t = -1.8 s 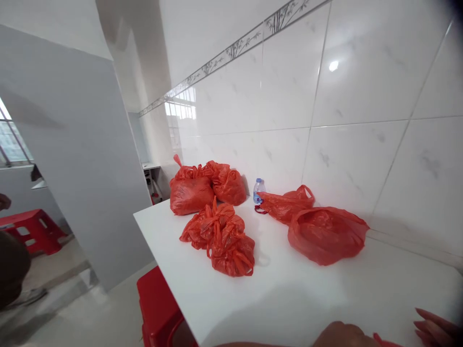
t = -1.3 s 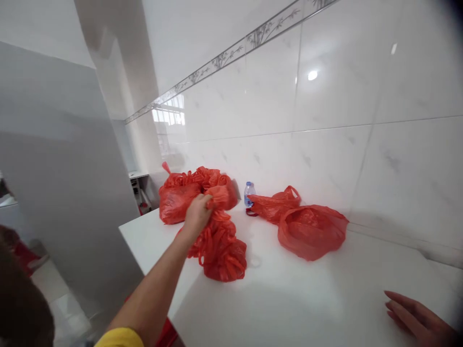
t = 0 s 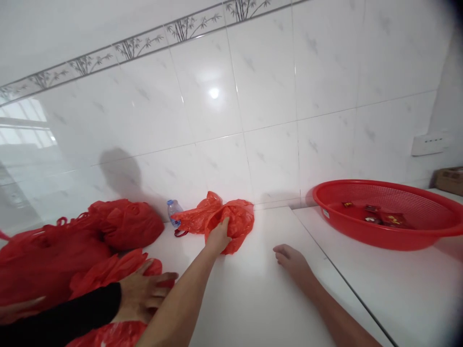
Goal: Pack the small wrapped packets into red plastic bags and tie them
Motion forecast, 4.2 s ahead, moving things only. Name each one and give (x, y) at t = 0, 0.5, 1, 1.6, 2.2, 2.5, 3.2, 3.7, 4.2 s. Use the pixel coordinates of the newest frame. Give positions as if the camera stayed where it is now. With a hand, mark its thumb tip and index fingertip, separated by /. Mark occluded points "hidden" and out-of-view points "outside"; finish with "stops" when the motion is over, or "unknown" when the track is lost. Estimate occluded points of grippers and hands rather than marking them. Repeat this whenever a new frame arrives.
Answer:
red plastic bag with loop handles: (231, 220) (217, 215) (238, 238) (256, 257) (262, 260) (259, 249) (272, 262) (277, 277) (280, 287)
left hand: (231, 236)/(231, 223) (211, 213)/(214, 214) (234, 240)/(240, 241) (227, 250)/(226, 260) (234, 260)/(230, 247) (230, 265)/(230, 268) (225, 252)/(228, 248) (233, 256)/(236, 256) unknown
right hand: (278, 254)/(274, 253) (278, 254)/(274, 252) (271, 258)/(274, 238) (285, 252)/(288, 255) (284, 254)/(283, 253) (296, 253)/(299, 249) (302, 259)/(306, 261) (280, 266)/(279, 256) (284, 272)/(290, 276)

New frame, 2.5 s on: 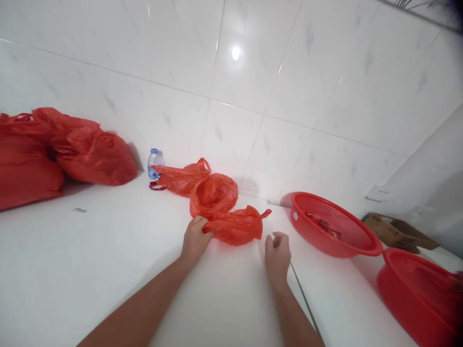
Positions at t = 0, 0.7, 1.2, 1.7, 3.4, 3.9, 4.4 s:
red plastic bag with loop handles: (235, 226) (242, 239) (245, 250) (242, 259) (229, 242) stops
handful of red wrapped packets: (332, 232) (332, 232) (332, 232) (332, 232) (332, 232) (332, 232) (326, 247)
handful of small wrapped packets: (322, 225) (322, 225) (322, 225) (322, 225) (322, 225) (322, 225) (313, 232)
left hand: (208, 231)/(208, 234) (207, 219)/(211, 216) (219, 225)/(220, 225) unknown
right hand: (269, 237)/(272, 235) (268, 243)/(269, 245) (251, 243)/(252, 236) (254, 248)/(255, 252) (292, 233)/(289, 233) (316, 236)/(319, 224) (315, 266)/(307, 257)

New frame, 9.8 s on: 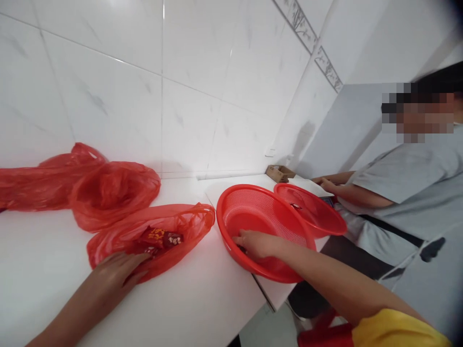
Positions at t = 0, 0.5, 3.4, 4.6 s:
handful of small wrapped packets: (242, 248) hidden (176, 231) (176, 231)
left hand: (146, 269)/(152, 254) (143, 270)/(150, 256) (143, 274)/(149, 263) (113, 256)/(117, 240)

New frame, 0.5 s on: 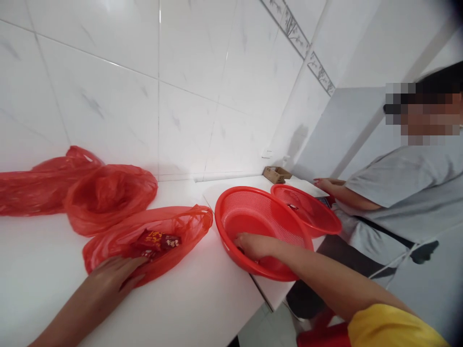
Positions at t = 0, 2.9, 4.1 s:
left hand: (141, 273)/(148, 259) (141, 277)/(147, 266) (110, 260)/(114, 243)

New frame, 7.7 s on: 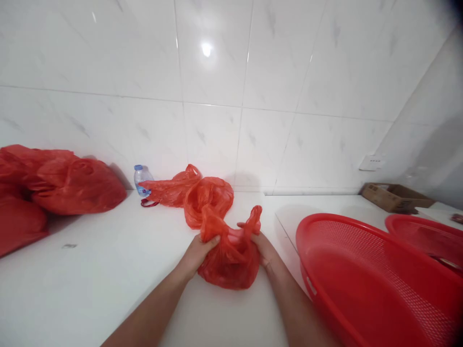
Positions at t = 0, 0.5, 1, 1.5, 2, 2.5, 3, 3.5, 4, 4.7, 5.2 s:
red plastic bag with loop handles: (229, 255) (233, 244) (232, 246) (235, 251) (232, 258) (234, 266) (237, 264) (235, 262) (234, 263) (234, 262) (238, 261)
left hand: (219, 237)/(222, 231) (210, 218)/(216, 221) (208, 222)/(214, 222) (218, 225)/(223, 226) (222, 232)/(218, 241) (237, 240)/(236, 239) (240, 258)/(238, 221) (230, 231)/(235, 233) (228, 230)/(230, 225) (232, 239)/(237, 232) (226, 240)/(234, 230)
right hand: (249, 230)/(242, 224) (258, 221)/(251, 221) (268, 221)/(254, 221) (259, 224)/(258, 226) (257, 221)/(237, 228) (233, 234)/(237, 246) (241, 229)/(245, 240) (240, 229)/(240, 236) (243, 231)/(238, 237) (243, 239)/(239, 235) (246, 236)/(242, 225)

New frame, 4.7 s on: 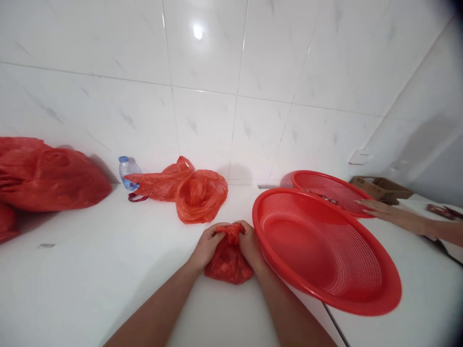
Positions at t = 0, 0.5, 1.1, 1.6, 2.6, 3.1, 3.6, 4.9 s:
red plastic bag with loop handles: (229, 256) (232, 255) (240, 276) (243, 283) (91, 264) (49, 271) stops
rolled-open red plastic bag: (201, 196) (201, 196) (201, 196) (201, 196) (201, 196) (201, 196) (206, 195) (214, 212)
left hand: (226, 233)/(232, 226) (220, 235)/(228, 224) (242, 316)/(251, 323) (240, 297)/(249, 258) (87, 265)/(101, 254) (135, 255)/(140, 237) (208, 205)/(205, 192) (199, 202)/(197, 193)
right hand: (237, 232)/(233, 228) (241, 229)/(236, 219) (243, 230)/(237, 228) (238, 226)/(235, 228) (237, 232)/(234, 230) (237, 231)/(232, 232) (237, 232)/(231, 234) (233, 226)/(238, 210)

